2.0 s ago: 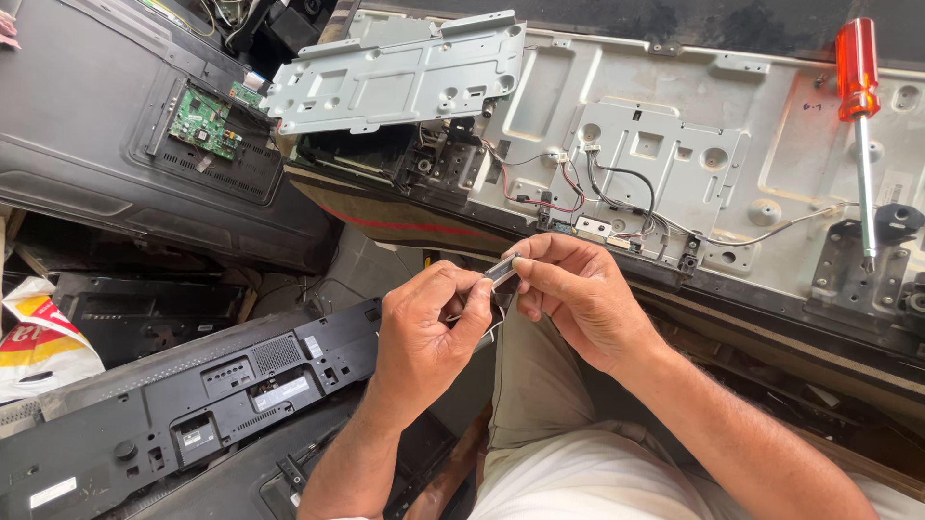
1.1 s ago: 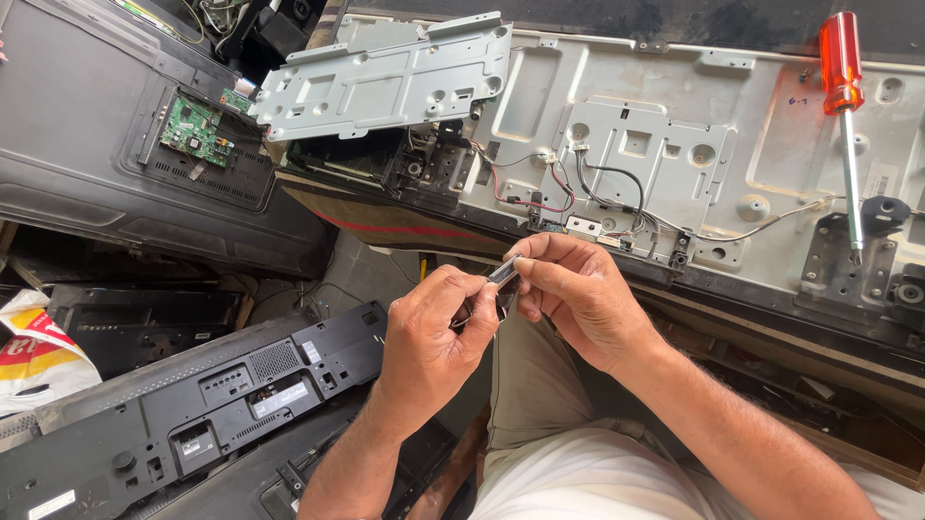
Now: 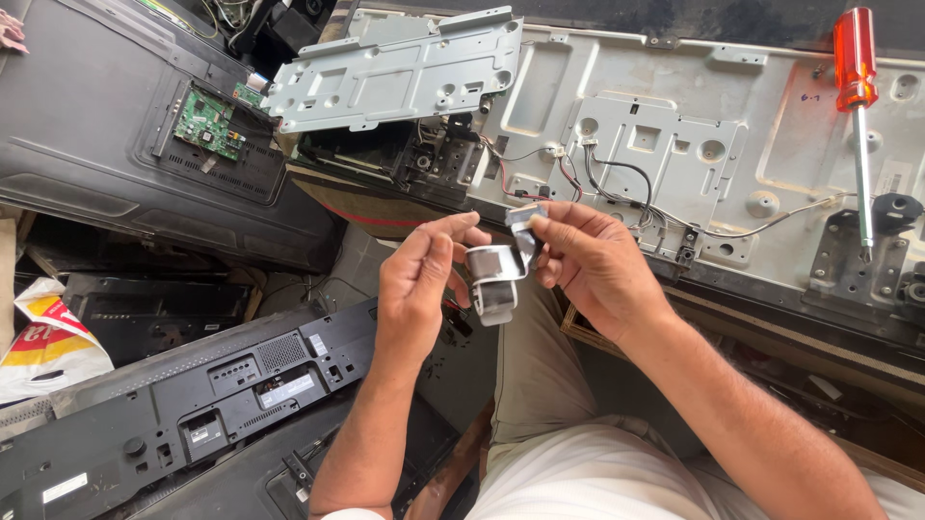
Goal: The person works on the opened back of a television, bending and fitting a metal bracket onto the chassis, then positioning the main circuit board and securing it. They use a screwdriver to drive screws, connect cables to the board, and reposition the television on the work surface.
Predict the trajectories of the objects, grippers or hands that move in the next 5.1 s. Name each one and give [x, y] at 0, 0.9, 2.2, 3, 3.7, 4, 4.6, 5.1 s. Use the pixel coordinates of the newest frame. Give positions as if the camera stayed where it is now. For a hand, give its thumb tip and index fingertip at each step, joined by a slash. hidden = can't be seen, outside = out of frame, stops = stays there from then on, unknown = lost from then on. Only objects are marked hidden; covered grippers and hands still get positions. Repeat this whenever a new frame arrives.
folded black and silver ribbon cable: [502, 266] [524, 281] [503, 348] [519, 344] [517, 331] [520, 331] [510, 344] [689, 380]
left hand: [448, 240]/[475, 221] [508, 268]/[509, 221] [491, 300]/[486, 307] [490, 329]/[487, 323] [486, 315]/[482, 334] [487, 317]/[482, 336] [485, 306]/[486, 302] [529, 298]/[540, 300]
right hand: [545, 220]/[533, 214] [531, 281]/[540, 222] [514, 284]/[524, 308] [505, 292]/[503, 302] [503, 309]/[494, 319] [504, 307]/[495, 317] [517, 308]/[510, 314] [732, 337]/[718, 316]

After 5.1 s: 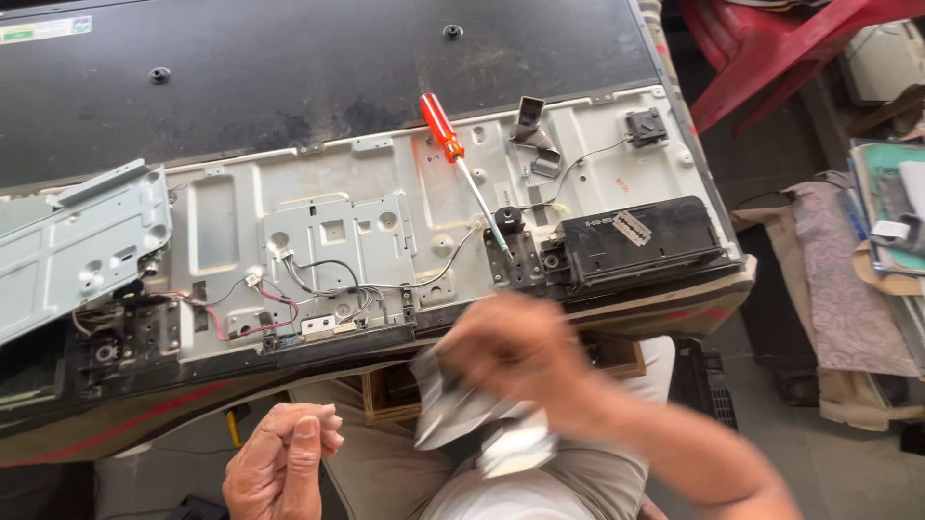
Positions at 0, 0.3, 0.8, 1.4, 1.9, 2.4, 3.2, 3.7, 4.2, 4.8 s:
folded black and silver ribbon cable: [465, 412] [622, 107] [590, 115] stops
folded black and silver ribbon cable: [536, 137] [536, 137] [536, 137] [530, 132] [536, 129] [440, 243] [335, 446] [308, 486] [307, 485] [337, 472]
left hand: [308, 422]/[323, 416] [331, 414]/[341, 407] [333, 410]/[343, 404] [342, 406]/[351, 401] [355, 403]/[364, 398] [381, 375]/[372, 338] [311, 401]/[324, 420] [276, 444]/[289, 465] [278, 448]/[288, 470] [304, 448]/[312, 466]
right hand: [473, 358]/[452, 349] [642, 68]/[645, 59] [617, 97]/[623, 72] [546, 150]/[563, 143] [551, 147]/[562, 122] [498, 269]/[489, 240] [399, 410]/[378, 420] [364, 456]/[346, 470] [361, 452]/[347, 472] [343, 423]/[329, 424]

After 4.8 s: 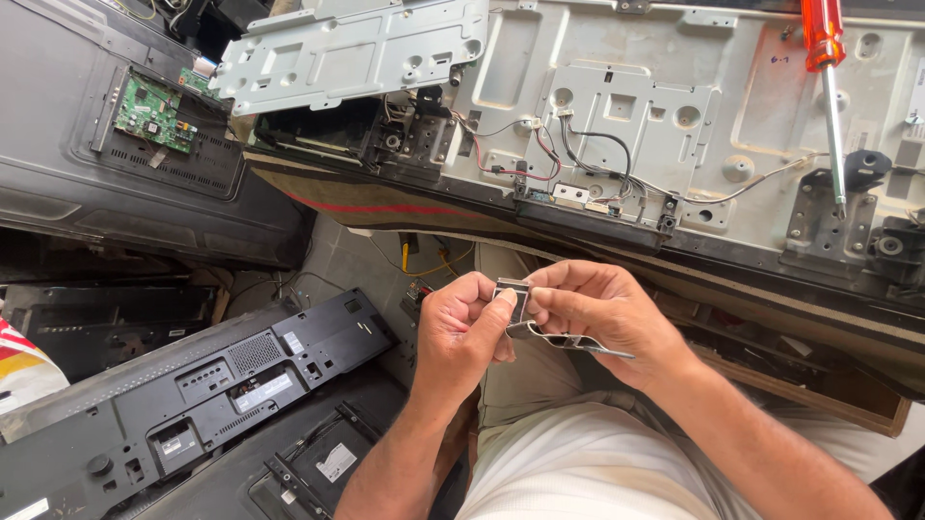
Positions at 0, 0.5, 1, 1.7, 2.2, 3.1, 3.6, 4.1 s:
folded black and silver ribbon cable: [542, 329] [538, 329] [538, 330] [541, 311] [542, 286] [659, 45] [672, 93] [644, 94]
left hand: [508, 296]/[508, 314] [504, 299]/[508, 314] [503, 303]/[507, 318] [506, 279]/[507, 288] [517, 245]/[514, 227] [662, 2]/outside [677, 46]/[687, 43] [651, 45]/[668, 35]
right hand: [547, 294]/[530, 289] [535, 296]/[526, 293] [533, 298]/[523, 294] [570, 276]/[543, 283] [584, 306]/[569, 298] [681, 80]/[682, 86] [698, 118]/[690, 150] outside

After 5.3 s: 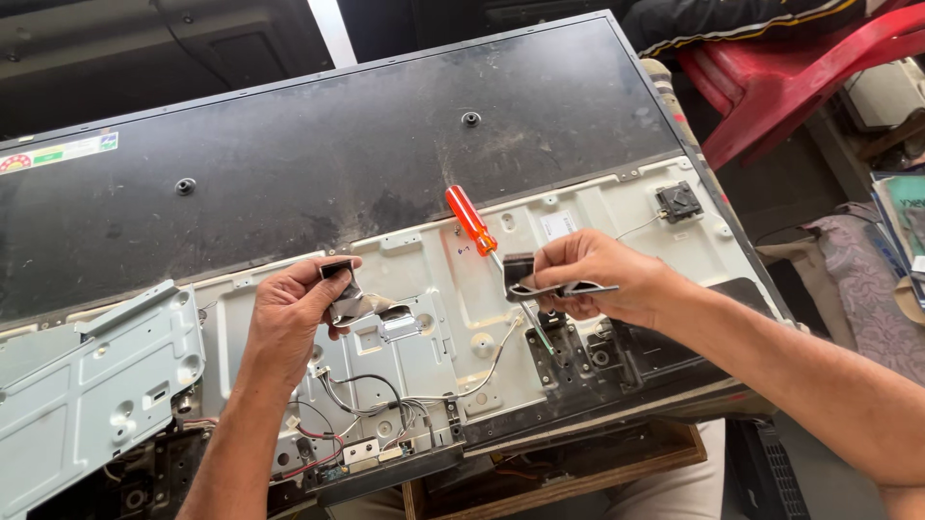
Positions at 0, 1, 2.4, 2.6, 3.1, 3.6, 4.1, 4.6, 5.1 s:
folded black and silver ribbon cable: [538, 285] [478, 453] [596, 206] [597, 209] [593, 216] stops
folded black and silver ribbon cable: [369, 303] [377, 302] [393, 303] [396, 306] [394, 304] [402, 313] [405, 314] [404, 311] [385, 263]
left hand: [344, 272]/[357, 266] [351, 272]/[364, 272] [367, 288]/[382, 302] [367, 291]/[381, 310] [366, 290]/[377, 313] [373, 293]/[378, 321] [378, 297]/[383, 322] [374, 288]/[389, 302] [358, 230]/[371, 224]
right hand: [531, 280]/[536, 290] [463, 440]/[474, 459] [605, 181]/[608, 187] [606, 186]/[608, 189] [635, 194]/[629, 169] [501, 266]/[498, 265] [432, 287]/[437, 290] [418, 289]/[425, 297] [414, 282]/[421, 281]

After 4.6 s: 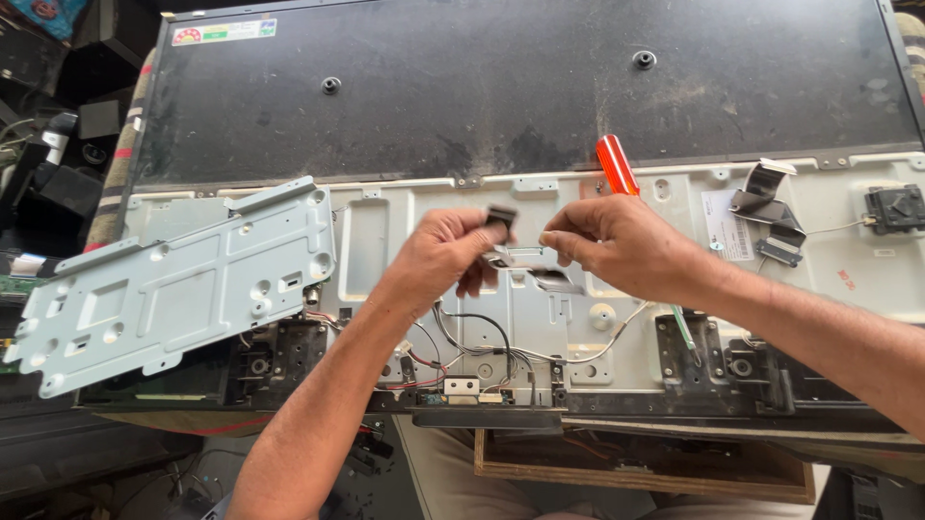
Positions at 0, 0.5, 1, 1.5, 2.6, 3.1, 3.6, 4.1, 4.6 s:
folded black and silver ribbon cable: [523, 260] [514, 206] [511, 206] [512, 217] [515, 218] [509, 221] [506, 220] [508, 211] [510, 211]
left hand: [498, 229]/[509, 247] [497, 164]/[511, 160] [504, 198]/[493, 207] [502, 209]/[498, 207] [505, 218]/[488, 209] [493, 241]/[478, 253] [502, 261]/[508, 252] [504, 250]/[513, 247] [510, 246]/[510, 251]
right hand: [545, 240]/[545, 250] [539, 232]/[543, 233] [531, 226]/[529, 230] [527, 231]/[528, 234] [530, 238]/[537, 239] [527, 240]/[536, 239] [534, 238]/[542, 237] stops

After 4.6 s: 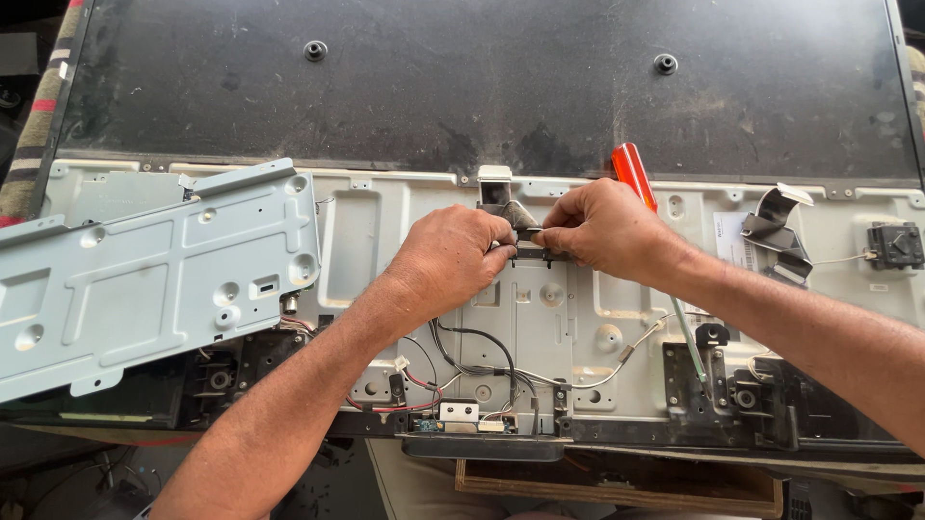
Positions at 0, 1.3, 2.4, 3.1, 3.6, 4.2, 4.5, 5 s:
left hand: [509, 252]/[507, 256] [510, 288]/[501, 261] [511, 291]/[499, 264] [513, 293]/[500, 269] [511, 294]/[495, 273] [510, 293]/[499, 265] stops
right hand: [538, 240]/[546, 242] [552, 290]/[547, 257] [558, 260]/[555, 256] [567, 263]/[558, 257] [573, 269]/[560, 258] [562, 264]/[563, 254] [572, 267]/[561, 259] [570, 273]/[557, 263]

